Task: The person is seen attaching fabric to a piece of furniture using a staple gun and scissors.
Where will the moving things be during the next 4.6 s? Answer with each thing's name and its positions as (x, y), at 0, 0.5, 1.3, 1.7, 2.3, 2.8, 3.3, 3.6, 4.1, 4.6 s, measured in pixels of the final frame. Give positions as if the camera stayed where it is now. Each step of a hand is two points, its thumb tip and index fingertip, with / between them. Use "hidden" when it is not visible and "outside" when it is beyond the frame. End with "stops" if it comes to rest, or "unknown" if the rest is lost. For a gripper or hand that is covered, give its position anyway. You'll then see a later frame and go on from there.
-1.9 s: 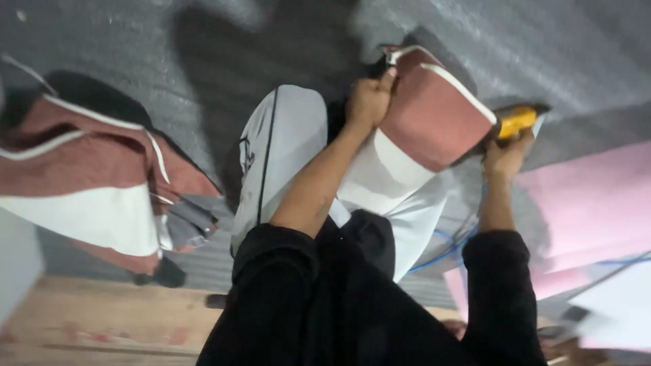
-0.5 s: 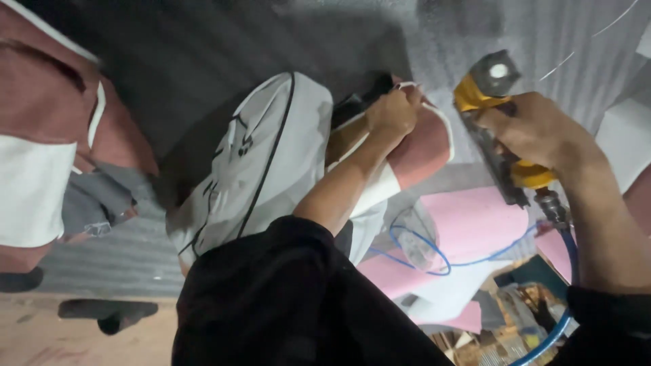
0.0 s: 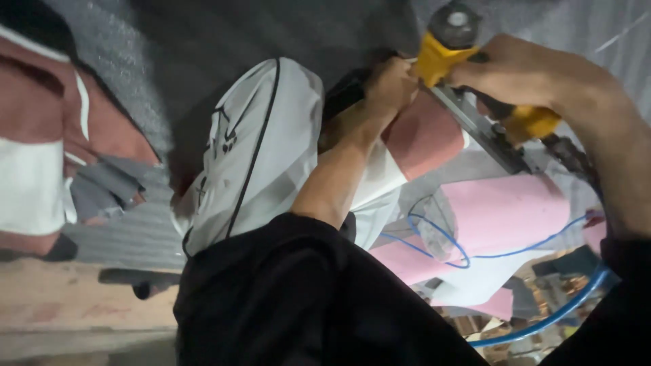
red and white striped bolster armrest: (399, 147) (410, 149) (405, 164) (400, 187) (375, 191) (366, 169) (319, 172) (330, 170) (333, 134) (366, 151)
yellow pneumatic staple gun: (483, 91) (472, 98) (395, 219) (332, 228) hidden hidden (328, 230) stops
left hand: (420, 70)/(413, 76) (425, 75)/(420, 73) (403, 193)/(396, 141) (383, 196)/(379, 156) (427, 201)/(430, 165) (377, 126)/(346, 67) (338, 178)/(312, 123) (377, 189)/(379, 150) (394, 198)/(407, 172) (389, 185)/(419, 169)
right hand: (447, 83)/(476, 102) (425, 92)/(450, 110) (397, 228)/(399, 224) (357, 254)/(360, 247) (333, 205)/(345, 191) (382, 214)/(401, 200) (371, 197)/(342, 180) (393, 172)/(381, 151) (358, 112)/(346, 107) (399, 149)/(381, 137)

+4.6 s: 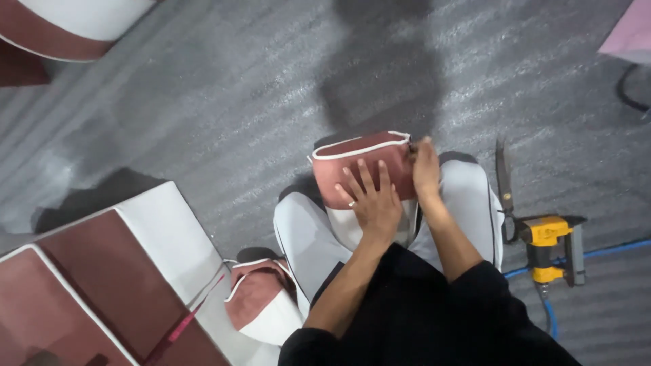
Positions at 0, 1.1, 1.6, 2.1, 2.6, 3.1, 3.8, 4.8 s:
red and white striped bolster armrest: (366, 188) (369, 173) (374, 183) (374, 187) (376, 190) (388, 180) (394, 152) (393, 130)
yellow pneumatic staple gun: (551, 248) (551, 248) (551, 248) (551, 248) (551, 248) (550, 246) (450, 170) (461, 102)
left hand: (394, 188)/(382, 162) (403, 139)/(399, 130) (401, 141)/(391, 123) (383, 145)/(364, 134) (411, 140)/(388, 139) (408, 134)/(389, 133) (410, 127)/(396, 127) (407, 122)/(405, 120)
right hand: (425, 143)/(412, 152) (401, 134)/(395, 152) (396, 133)/(392, 144) (400, 128)/(397, 142) (396, 131)/(392, 139) (540, 245)/(570, 238) (463, 140)/(461, 155) (459, 108)/(475, 94)

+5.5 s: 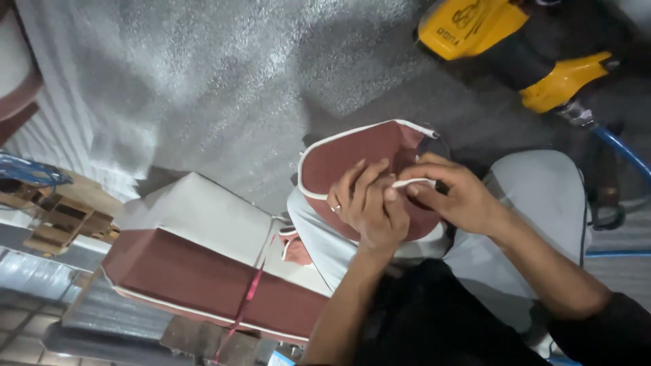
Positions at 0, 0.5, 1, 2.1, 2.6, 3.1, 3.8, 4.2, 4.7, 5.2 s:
red and white striped bolster armrest: (372, 185) (377, 189) (379, 193) (380, 198) (384, 214) (380, 207) (384, 181) (381, 169) (377, 191) (404, 219)
yellow pneumatic staple gun: (503, 46) (503, 46) (503, 46) (484, 193) (479, 186) (641, 89) (641, 89) (641, 89) (641, 89) (559, 182)
left hand: (394, 182)/(392, 175) (402, 184)/(375, 157) (407, 172)/(385, 149) (408, 167)/(393, 152) (407, 175)/(391, 156) (332, 206)/(311, 189) (341, 222)/(320, 197) (437, 219)/(426, 199) (441, 215)/(433, 191) (456, 199)/(446, 182)
right hand: (413, 193)/(402, 178) (409, 182)/(399, 180) (409, 166)/(407, 170) (502, 210)/(469, 196) (487, 197)/(479, 205) (444, 193)/(457, 163) (457, 120)/(457, 134) (437, 118)/(441, 116) (449, 125)/(450, 127) unknown

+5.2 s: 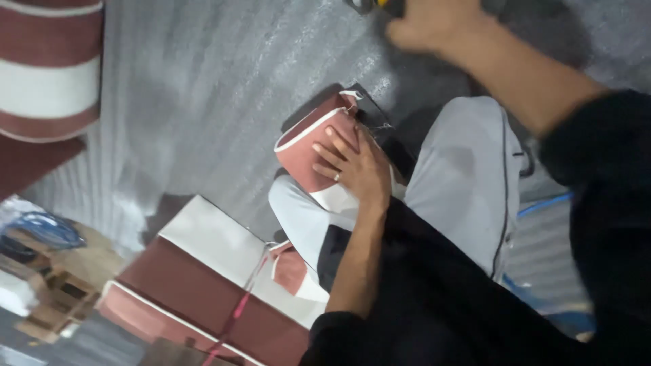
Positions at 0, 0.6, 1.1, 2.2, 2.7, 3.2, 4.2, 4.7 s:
red and white striped bolster armrest: (334, 155) (323, 150) (323, 151) (327, 160) (330, 162) (332, 162) (325, 155) (323, 180)
yellow pneumatic staple gun: (404, 84) (407, 154) (415, 75) (445, 40) (445, 40) (424, 63) (377, 140) (553, 25)
left hand: (368, 135)/(355, 118) (364, 145)/(350, 122) (371, 146)/(342, 124) (337, 117)/(325, 101) (346, 139)/(322, 96) (349, 104)/(328, 91) (338, 100)/(326, 81) (345, 186)/(285, 174)

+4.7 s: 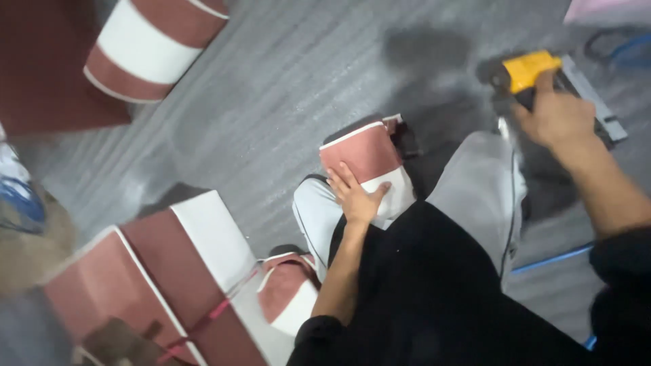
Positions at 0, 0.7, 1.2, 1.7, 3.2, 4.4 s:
red and white striped bolster armrest: (368, 171) (368, 199) (362, 151) (374, 158) (364, 132) (345, 137)
yellow pneumatic staple gun: (554, 94) (535, 117) (535, 117) (535, 117) (535, 117) (296, 136)
left hand: (386, 179)/(338, 159) (326, 205)/(345, 189) (341, 186)/(340, 180) (338, 159)/(358, 165) (342, 132)/(353, 141) (318, 132)/(333, 135)
right hand: (513, 115)/(542, 85) (344, 192)/(369, 163) (378, 173)/(399, 141) (388, 164)/(403, 149) (318, 174)/(307, 153) (305, 139)/(309, 138)

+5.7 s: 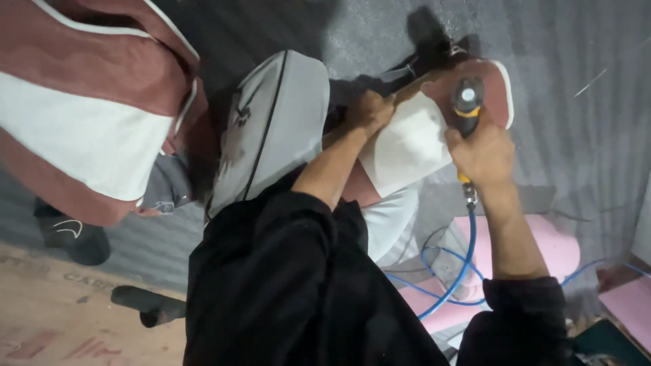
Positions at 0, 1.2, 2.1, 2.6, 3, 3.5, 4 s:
red and white striped bolster armrest: (417, 132) (428, 156) (423, 188) stops
yellow pneumatic staple gun: (467, 124) (414, 123) (444, 334) (417, 324) (396, 316) (371, 306) (379, 257)
left hand: (395, 98)/(382, 112) (415, 107)/(407, 110) (305, 280)/(288, 240) unknown
right hand: (452, 133)/(473, 117) (410, 142)/(421, 146) (400, 305)/(417, 302) unknown

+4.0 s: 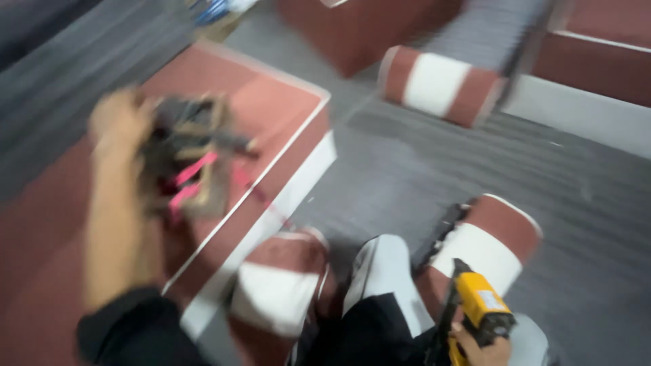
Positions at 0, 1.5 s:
yellow pneumatic staple gun: (473, 310) (567, 347)
left hand: (155, 100)/(142, 100) (460, 311)/(471, 295)
right hand: (458, 330)/(470, 314) outside/(559, 349)

